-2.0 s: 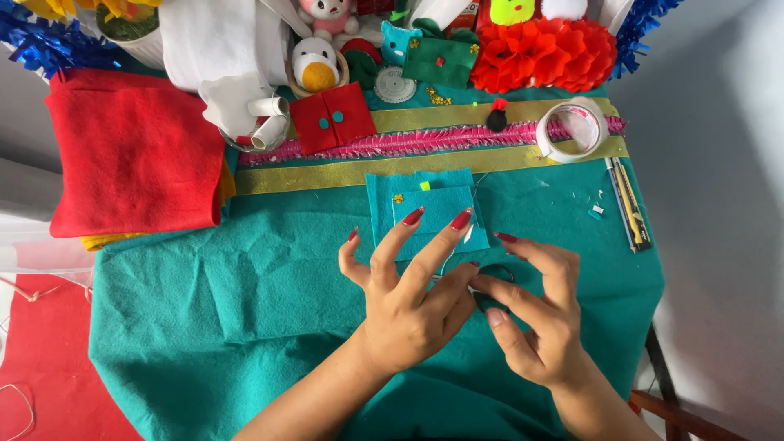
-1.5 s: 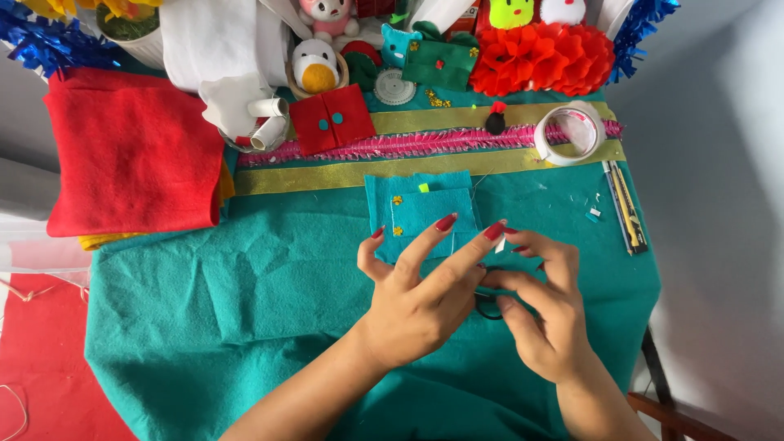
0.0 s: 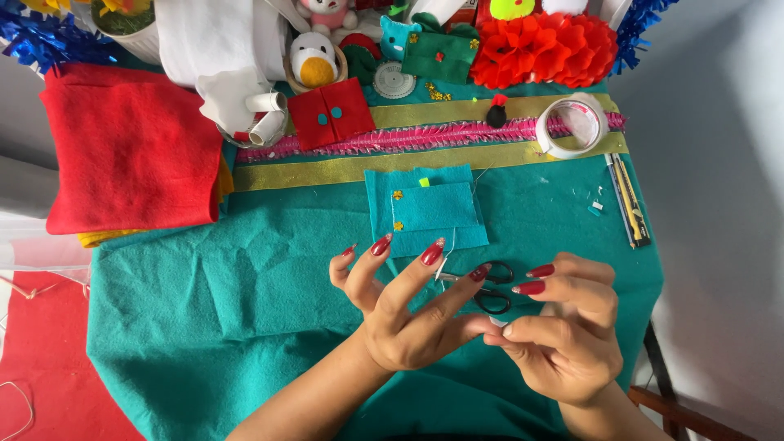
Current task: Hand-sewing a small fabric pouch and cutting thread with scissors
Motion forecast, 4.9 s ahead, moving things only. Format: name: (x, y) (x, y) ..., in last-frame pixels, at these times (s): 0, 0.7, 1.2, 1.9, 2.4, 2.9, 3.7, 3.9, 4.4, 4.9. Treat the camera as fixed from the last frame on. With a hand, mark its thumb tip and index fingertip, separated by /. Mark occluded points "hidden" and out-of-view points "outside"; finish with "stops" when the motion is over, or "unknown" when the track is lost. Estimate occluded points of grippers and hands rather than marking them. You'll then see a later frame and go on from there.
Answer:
small white tape square: (440, 268) (438, 235) (441, 234) (439, 235) (398, 172) (399, 189) hidden hidden hidden hidden
small white tape backing piece: (497, 321) hidden hidden hidden (458, 267) (454, 261) (441, 275) (438, 279) (428, 290) (433, 288)
left hand: (494, 335)/(483, 283) (489, 306)/(469, 288) (493, 305)/(467, 287) (483, 303)/(453, 279) (469, 267)/(434, 181) (458, 261)/(426, 195) (430, 256)/(416, 222) (441, 267)/(421, 222) (435, 297)/(405, 223) (442, 292)/(411, 229)
right hand: (494, 340)/(506, 333) (569, 308)/(546, 338) (491, 311)/(508, 312) (474, 314)/(493, 309) (509, 287)/(508, 294) (514, 255)/(509, 270) (491, 262)/(481, 283) (466, 270)/(470, 260) (447, 288)/(449, 284) (445, 282)/(445, 286)

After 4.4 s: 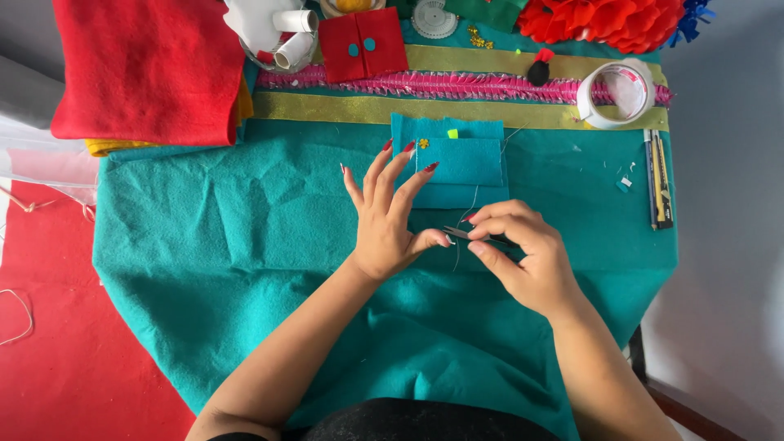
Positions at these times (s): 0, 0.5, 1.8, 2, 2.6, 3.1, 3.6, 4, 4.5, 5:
small white tape square: hidden hidden (447, 173) (448, 174) (443, 169) (445, 168) (445, 162) (450, 159) (453, 158) (443, 155)
small white tape backing piece: (448, 240) (454, 239) (486, 278) (487, 281) (484, 274) (490, 279) (484, 252) (491, 266) (495, 263) (502, 266)
left hand: (454, 247)/(433, 169) (463, 243)/(440, 175) (492, 282)/(463, 195) (494, 282)/(467, 194) (491, 274)/(460, 190) (498, 279)/(466, 191) (490, 250)/(463, 184) (498, 269)/(467, 185) (501, 264)/(468, 182) (499, 261)/(467, 187)
right hand: (469, 239)/(471, 236) (467, 234)/(466, 238) (497, 283)/(492, 274) (496, 285)/(495, 279) (494, 285)/(491, 277) (496, 282)/(493, 278) (502, 271)/(495, 280) (501, 272)/(494, 269) (506, 271)/(496, 272) (507, 266)/(497, 267)

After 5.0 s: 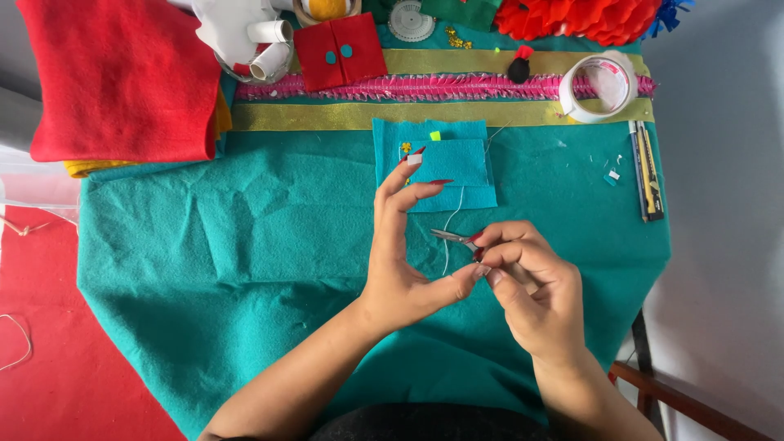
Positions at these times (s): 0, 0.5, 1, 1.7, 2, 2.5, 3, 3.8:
small white tape square: (414, 159) (417, 163) (454, 188) (426, 201) (428, 184) (427, 181) (434, 183) (363, 141)
small white tape backing piece: (483, 269) (482, 268) (485, 258) (492, 251) (487, 252) (478, 252) (484, 250) (617, 178)
left hand: (478, 265)/(441, 191) (478, 261)/(442, 190) (480, 260)/(463, 198) (473, 277)/(487, 250) (479, 258)/(488, 242) (467, 246)/(479, 243) (475, 246)/(484, 242) (389, 181)/(396, 172)
right hand: (489, 269)/(480, 270) (491, 270)/(480, 271) (493, 265)/(486, 264) (499, 252)/(492, 256) (495, 261)/(492, 252) (489, 255)/(487, 253) (488, 254)/(486, 261) (625, 179)/(631, 189)

